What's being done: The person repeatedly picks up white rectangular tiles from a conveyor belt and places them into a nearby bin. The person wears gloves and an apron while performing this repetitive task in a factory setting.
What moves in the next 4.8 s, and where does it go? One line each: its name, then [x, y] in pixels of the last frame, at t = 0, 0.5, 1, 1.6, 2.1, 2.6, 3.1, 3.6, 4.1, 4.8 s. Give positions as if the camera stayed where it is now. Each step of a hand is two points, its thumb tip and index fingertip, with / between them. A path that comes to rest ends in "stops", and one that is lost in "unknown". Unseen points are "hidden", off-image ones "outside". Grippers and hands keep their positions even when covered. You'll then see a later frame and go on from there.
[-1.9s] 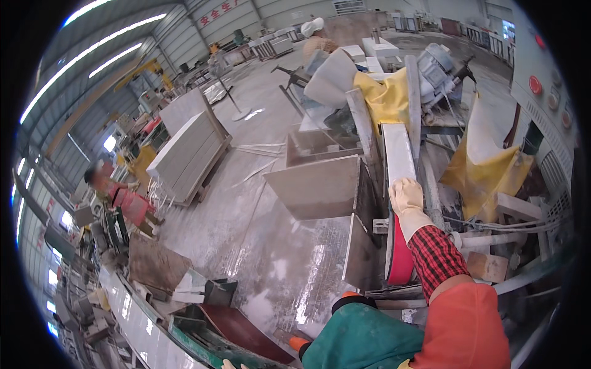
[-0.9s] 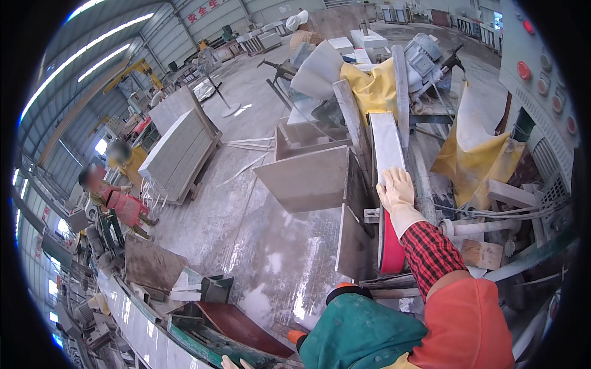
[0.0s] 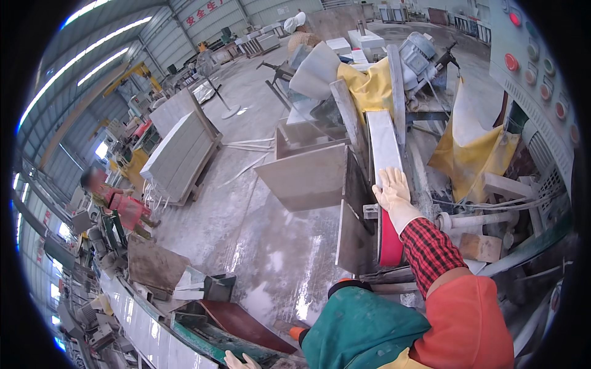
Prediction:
white rectangular tile: [383, 148] [384, 150] [384, 151] [385, 152] [386, 151] [386, 157] [202, 296] outside outside outside

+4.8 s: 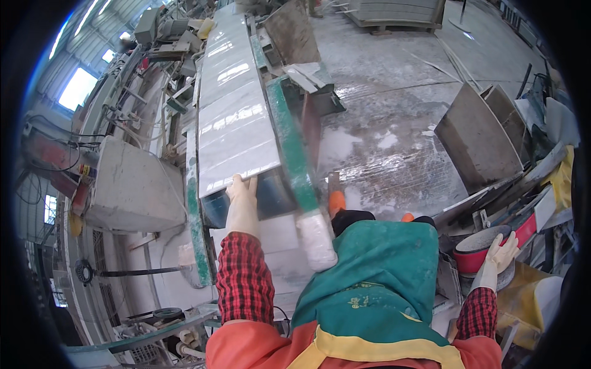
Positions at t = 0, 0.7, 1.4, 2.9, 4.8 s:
white rectangular tile: [240, 168] [244, 166] [242, 141] stops
white rectangular tile: [545, 208] [545, 208] [537, 214] stops
left hand: [236, 174]/[238, 173] [241, 171]/[244, 178] [303, 171]/[292, 151] [306, 177]/[299, 158] [314, 177]/[304, 158]
right hand: [503, 236]/[515, 232] [501, 238]/[511, 238] [515, 217]/[527, 216] [519, 224]/[528, 222] [511, 228]/[520, 229]

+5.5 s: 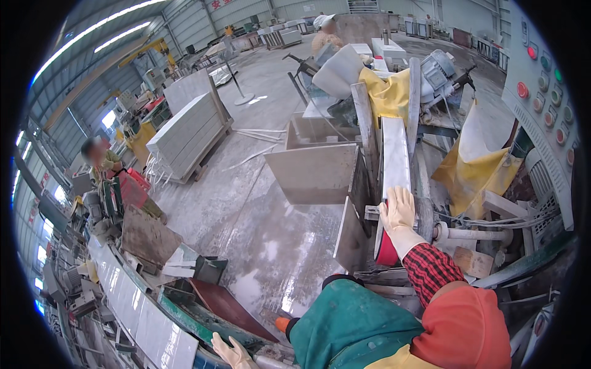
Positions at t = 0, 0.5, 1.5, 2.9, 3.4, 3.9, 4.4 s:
white rectangular tile: [395, 159] [395, 162] [390, 145] [203, 368] [201, 365] stops
right hand: [384, 204]/[391, 192] [383, 210]/[391, 194] [386, 173]/[389, 157] [349, 215]/[341, 201] [380, 214]/[373, 202] [376, 219]/[371, 208] [367, 225]/[361, 214]

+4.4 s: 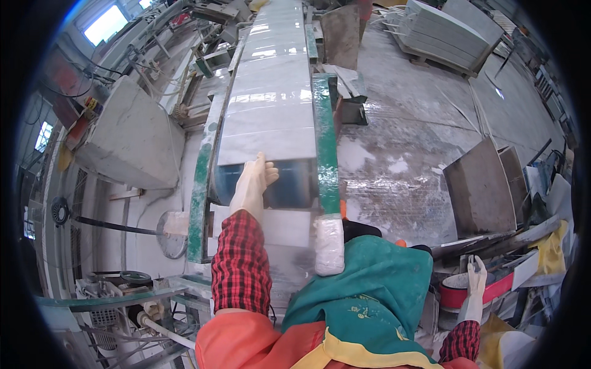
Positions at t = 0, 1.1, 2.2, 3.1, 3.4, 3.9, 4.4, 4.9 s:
white rectangular tile: [267, 148] [268, 146] [272, 143] [270, 134] [269, 133] [272, 131] [266, 131] [266, 131]
left hand: [260, 152]/[268, 163] [222, 120]/[219, 115] [224, 111]/[221, 109] [236, 125]/[235, 123] [232, 125]/[230, 124] [236, 126]/[231, 124] [271, 177]/[271, 168] [343, 179]/[336, 159]
right hand: [468, 264]/[474, 255] [308, 159]/[323, 139] [309, 159]/[322, 137] [313, 155]/[320, 142] [309, 156]/[318, 137] [311, 160]/[320, 140] [495, 243]/[505, 236] [497, 272]/[506, 275]

